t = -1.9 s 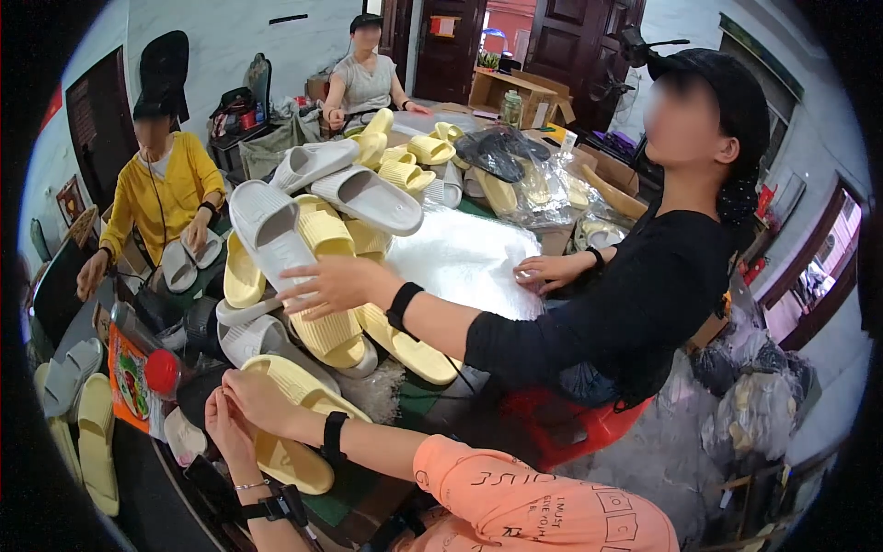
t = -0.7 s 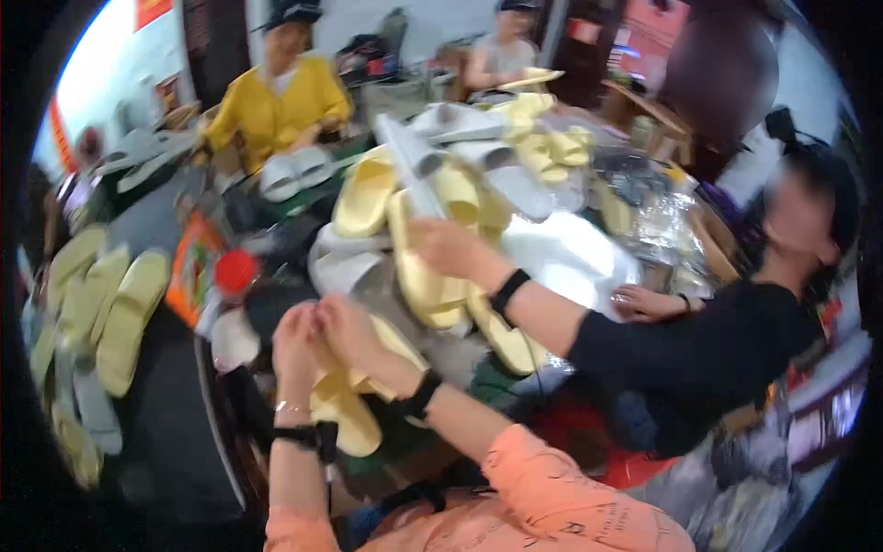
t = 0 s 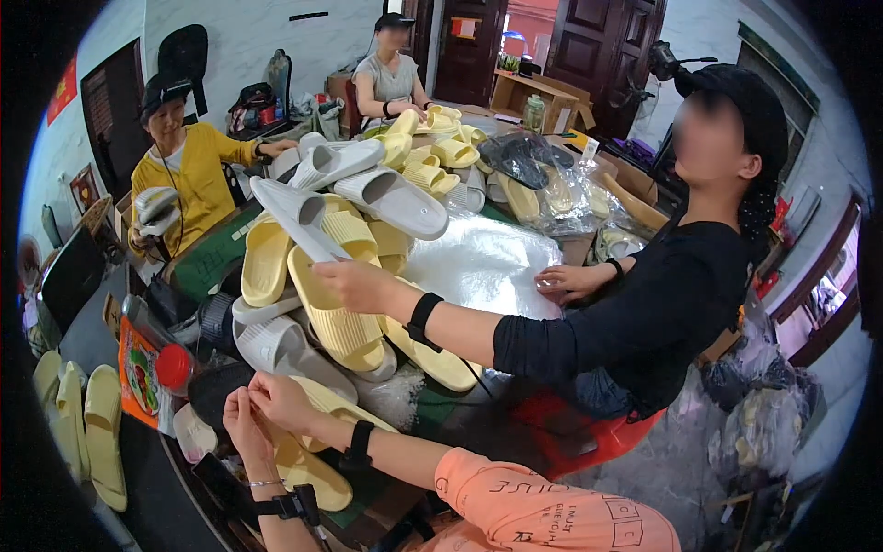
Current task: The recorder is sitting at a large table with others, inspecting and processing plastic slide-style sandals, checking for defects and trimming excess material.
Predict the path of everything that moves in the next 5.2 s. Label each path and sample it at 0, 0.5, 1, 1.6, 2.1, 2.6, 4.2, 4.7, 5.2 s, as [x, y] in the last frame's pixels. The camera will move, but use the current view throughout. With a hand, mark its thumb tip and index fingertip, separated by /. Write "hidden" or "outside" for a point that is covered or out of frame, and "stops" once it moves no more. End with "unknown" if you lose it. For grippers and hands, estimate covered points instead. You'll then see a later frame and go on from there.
yellow slide sandal: [306, 471] [306, 471] [300, 461] [314, 197] [353, 223] [360, 231] stops
yellow slide sandal: [335, 408] [335, 408] [338, 409] [392, 183] [393, 217] [324, 285] stops
yellow slide sandal: [73, 414] [73, 414] [73, 414] [73, 414] [73, 414] [73, 414] [77, 291] [238, 404] [239, 345]
yellow slide sandal: hidden hidden hidden hidden hidden hidden [62, 349] [322, 464] [322, 365]
left hand: [240, 391]/[246, 392] [232, 399]/[237, 392] [227, 384]/[217, 366] [107, 485]/[110, 485] unknown
right hand: [250, 390]/[255, 391] [280, 429]/[276, 410] [327, 467]/[305, 437] [327, 213]/[343, 175] [369, 246]/[382, 235] [498, 270]/[491, 261] [640, 466]/[676, 499] unknown

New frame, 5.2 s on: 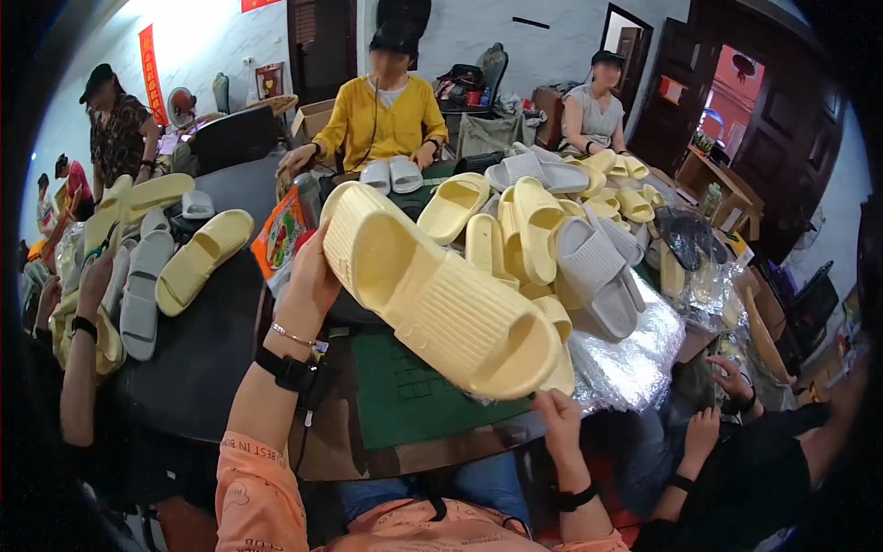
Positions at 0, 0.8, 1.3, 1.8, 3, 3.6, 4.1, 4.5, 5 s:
yellow slide sandal: [393, 259] [320, 318] [377, 349] [369, 343] [374, 349] [374, 349] [374, 349] [374, 349] [383, 354]
yellow slide sandal: [453, 310] [515, 341] [432, 336] stops
thin clear plastic tie: hidden hidden hidden hidden hidden [661, 460] [505, 381] [451, 381] [378, 328]
left hand: [330, 221]/[351, 219] [268, 251]/[288, 246] [357, 291]/[343, 277] [419, 383]/[417, 349] [490, 403]/[501, 378] [497, 405]/[509, 381] [503, 395]/[496, 388] [432, 352]/[429, 350] [378, 295]/[376, 301]
right hand: [543, 396]/[538, 396] [591, 321]/[583, 307] [467, 272]/[473, 258] [517, 381]/[522, 378] [605, 416]/[602, 408] [724, 449]/[720, 440] [504, 395]/[513, 369] [464, 398]/[457, 414] [380, 356]/[374, 361]

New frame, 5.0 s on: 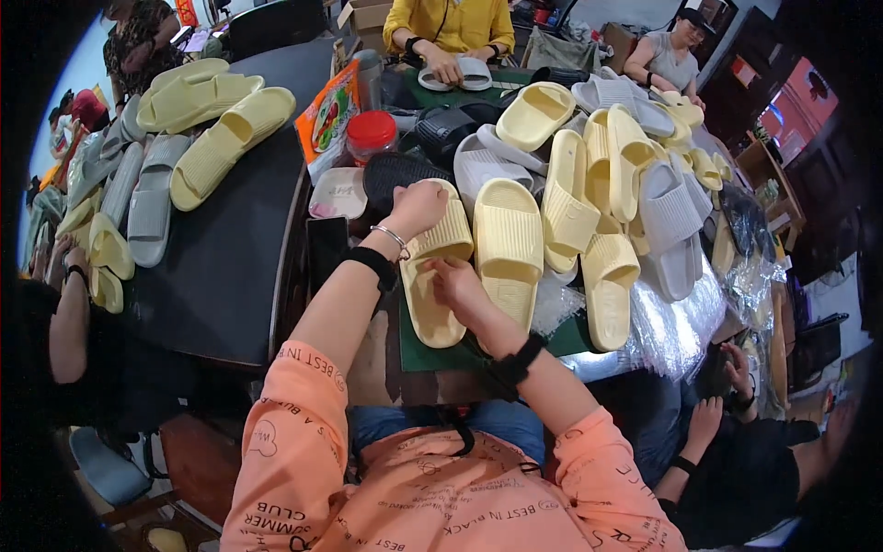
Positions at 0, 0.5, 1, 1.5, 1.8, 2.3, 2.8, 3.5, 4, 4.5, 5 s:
yellow slide sandal: [508, 257] [508, 257] [508, 257] [510, 265] [492, 270] [502, 281] stops
thin clear plastic tie: [436, 232] [435, 228] [450, 178] [506, 214] [487, 219] [476, 187] [471, 194] [472, 188] [473, 193] [466, 193] [465, 193]
left hand: [442, 193]/[436, 200] [442, 198]/[441, 204] [436, 161]/[442, 159] [502, 198]/[492, 201] [488, 207]/[480, 209] [464, 180]/[469, 183] [451, 172]/[460, 167] [469, 193]/[470, 192] [460, 190]/[466, 196] [459, 191]/[462, 189] [453, 188]/[460, 190]
right hand: [435, 265]/[426, 270] [431, 236]/[425, 236] [521, 351]/[515, 345] [500, 307]/[501, 282] [472, 280]/[469, 261] [484, 190]/[489, 183] [461, 203]/[475, 194] [476, 189]/[479, 195] [489, 187]/[494, 187] [476, 197]/[479, 198] [474, 197]/[478, 199]

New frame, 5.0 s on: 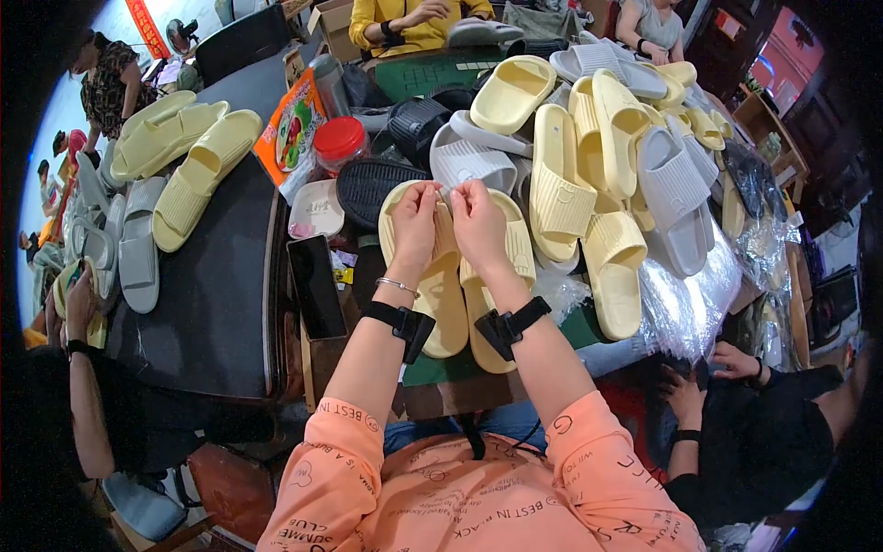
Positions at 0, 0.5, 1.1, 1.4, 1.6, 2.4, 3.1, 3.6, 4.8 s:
thin clear plastic tie: [446, 190] [446, 191] [449, 192] [450, 196] [459, 197] [456, 195] [450, 195] [447, 194] [463, 203]
left hand: [432, 187]/[441, 187] [438, 190]/[441, 187] [440, 191]/[442, 187] [441, 194]/[449, 194] [452, 197]/[455, 192] [448, 192]/[452, 193] [445, 193]/[450, 194] [434, 188]/[444, 189] [454, 197]/[463, 199]

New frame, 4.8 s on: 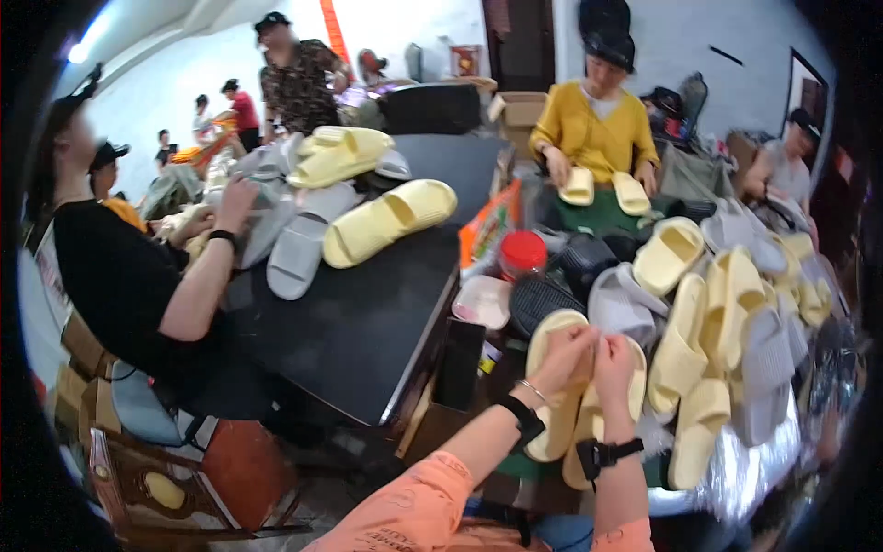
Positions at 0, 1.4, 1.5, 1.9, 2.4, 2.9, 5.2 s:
yellow slide sandal: [555, 386] [555, 386] [555, 386] [555, 386] [548, 382] [560, 376] [774, 295]
yellow slide sandal: [607, 410] [607, 410] [607, 410] [607, 410] [604, 399] [624, 398] [792, 348]
yellow slide sandal: [370, 232] [370, 232] [370, 232] [370, 232] [370, 232] [347, 224] [639, 350]
yellow slide sandal: [419, 206] [419, 206] [419, 206] [419, 206] [419, 206] [394, 203] [747, 354]
left hand: [594, 329]/[600, 333] [596, 328]/[597, 341] [596, 329]/[598, 342] [590, 328]/[596, 337] [593, 312]/[594, 298] [301, 257]/[304, 246] [577, 403]/[571, 393]
right hand: [602, 339]/[603, 341] [604, 331]/[602, 339] [604, 331]/[602, 340] [598, 332]/[599, 337] [577, 426]/[585, 404] [570, 417]/[595, 378] [702, 380]/[696, 348]

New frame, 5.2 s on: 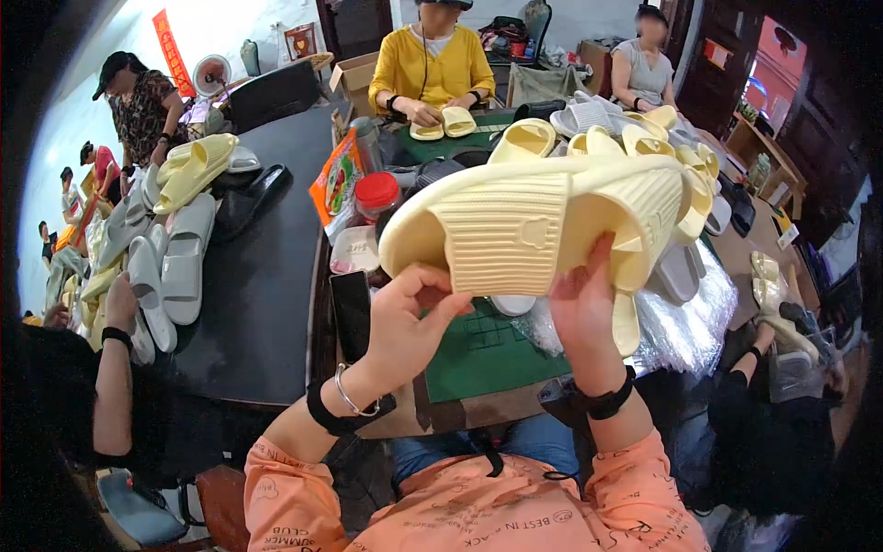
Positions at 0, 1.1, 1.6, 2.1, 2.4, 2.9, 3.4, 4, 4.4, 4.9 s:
yellow slide sandal: [510, 232] [631, 276] [485, 308] [427, 294] [411, 291] [428, 303] stops
yellow slide sandal: [628, 207] [518, 249] [524, 250] [502, 271] [480, 286] [491, 294] stops
thin clear plastic tie: hidden hidden hidden hidden hidden hidden hidden [585, 324] [602, 341] [662, 390]
left hand: [464, 296]/[456, 289] [491, 225]/[476, 225] [437, 305]/[443, 293] [414, 305]/[391, 279] [400, 304]/[378, 280] [415, 310]/[401, 278] [410, 313]/[387, 278] [564, 361]/[576, 328] unknown
right hand: [589, 243]/[575, 219] [640, 303]/[639, 277] [498, 316]/[500, 290] [467, 324]/[470, 301] [439, 324]/[441, 303] [452, 319]/[456, 301] [594, 334]/[594, 333] [588, 331]/[590, 330] [628, 359]/[631, 358] [738, 398]/[729, 414]

